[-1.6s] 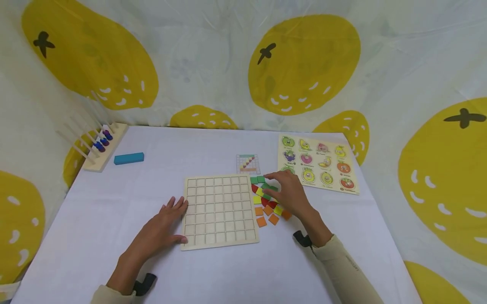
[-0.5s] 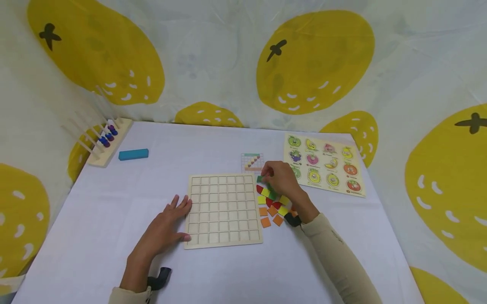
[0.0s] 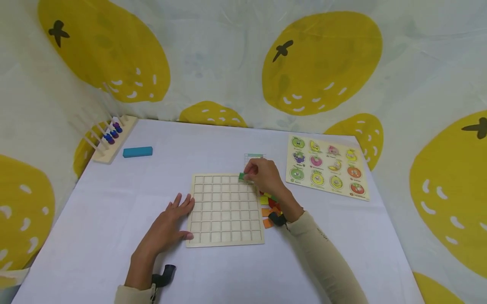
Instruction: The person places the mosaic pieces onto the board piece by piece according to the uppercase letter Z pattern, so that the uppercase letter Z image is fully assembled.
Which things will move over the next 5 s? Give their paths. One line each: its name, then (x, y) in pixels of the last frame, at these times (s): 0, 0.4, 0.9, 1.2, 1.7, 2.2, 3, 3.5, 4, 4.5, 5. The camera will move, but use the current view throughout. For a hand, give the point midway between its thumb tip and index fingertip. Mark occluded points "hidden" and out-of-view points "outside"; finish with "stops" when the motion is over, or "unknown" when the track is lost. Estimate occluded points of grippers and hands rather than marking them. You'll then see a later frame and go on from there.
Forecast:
green square tile: (242, 177) (218, 180) (207, 179) stops
green square tile: (272, 181) (272, 181) (272, 181) (272, 181) (272, 181) (270, 181) (268, 180) (241, 178) (218, 180) stops
right hand: (249, 176) (225, 179) (213, 178) (213, 179) (230, 177) (270, 179) (274, 178) (248, 177) (226, 178) (223, 179) (239, 178)

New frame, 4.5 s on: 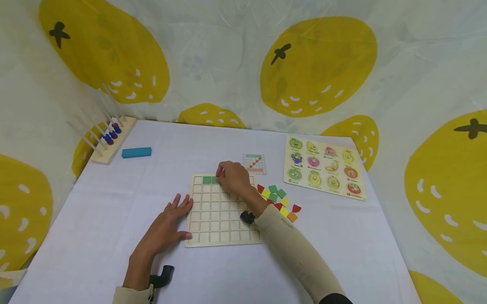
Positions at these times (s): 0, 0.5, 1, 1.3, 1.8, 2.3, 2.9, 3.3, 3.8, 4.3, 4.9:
green square tile: (273, 188) (273, 188) (273, 188) (273, 188) (269, 183) (242, 179) (224, 180) stops
right hand: (221, 179) (238, 178) (272, 184) (278, 189) (275, 183) (249, 178) (232, 179) (232, 180) (254, 180) (277, 195) (279, 199)

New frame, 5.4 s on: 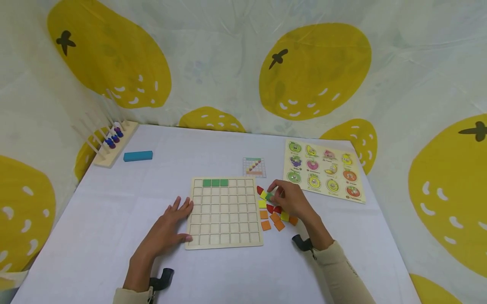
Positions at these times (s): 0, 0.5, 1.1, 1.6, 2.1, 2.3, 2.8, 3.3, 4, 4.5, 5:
green square tile: (269, 197) (249, 190) (232, 183) stops
green square tile: (282, 198) (282, 198) (282, 198) (282, 198) (282, 198) (282, 198) (282, 198) (281, 199) (257, 187) (241, 183) (241, 183)
right hand: (274, 196) (254, 188) (238, 182) (239, 182) (244, 183) (254, 183) (283, 194) (286, 199) (263, 185) (247, 181) (248, 181)

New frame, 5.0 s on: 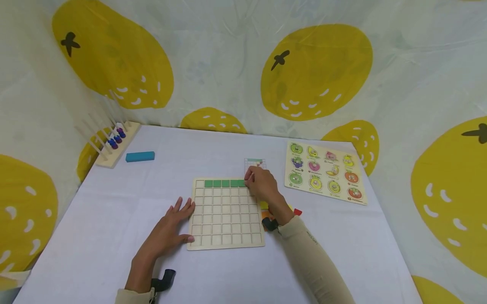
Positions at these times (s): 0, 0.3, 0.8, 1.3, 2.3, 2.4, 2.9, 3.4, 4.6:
red quarter-circle tile: hidden hidden hidden (261, 190) (249, 190) (246, 190) stops
right hand: (249, 181) (248, 182) (255, 180) (266, 193) (254, 188) (251, 190) (247, 189) (247, 190) (275, 197)

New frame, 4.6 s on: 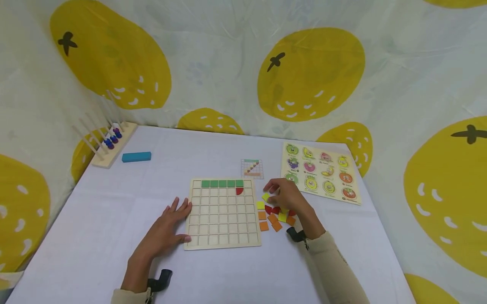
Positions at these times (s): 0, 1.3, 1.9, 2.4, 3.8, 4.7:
yellow square tile: (266, 197) (234, 190) stops
red quarter-circle tile: (268, 209) hidden hidden hidden (253, 198) (231, 200)
right hand: (271, 196) (241, 189) (240, 192) (258, 195) (258, 198) (234, 198)

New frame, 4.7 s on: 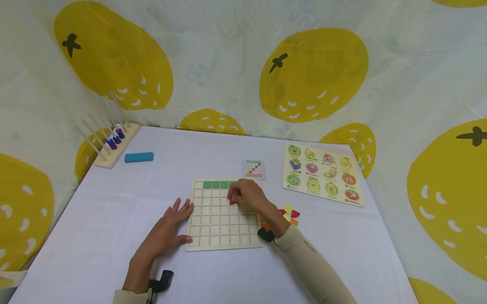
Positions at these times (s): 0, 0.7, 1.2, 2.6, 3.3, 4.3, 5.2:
yellow square tile: (261, 207) (261, 207) (261, 207) (235, 201) (224, 201) stops
right hand: (236, 200) (238, 198) (261, 202) (242, 200) (231, 202) (262, 205) (288, 213)

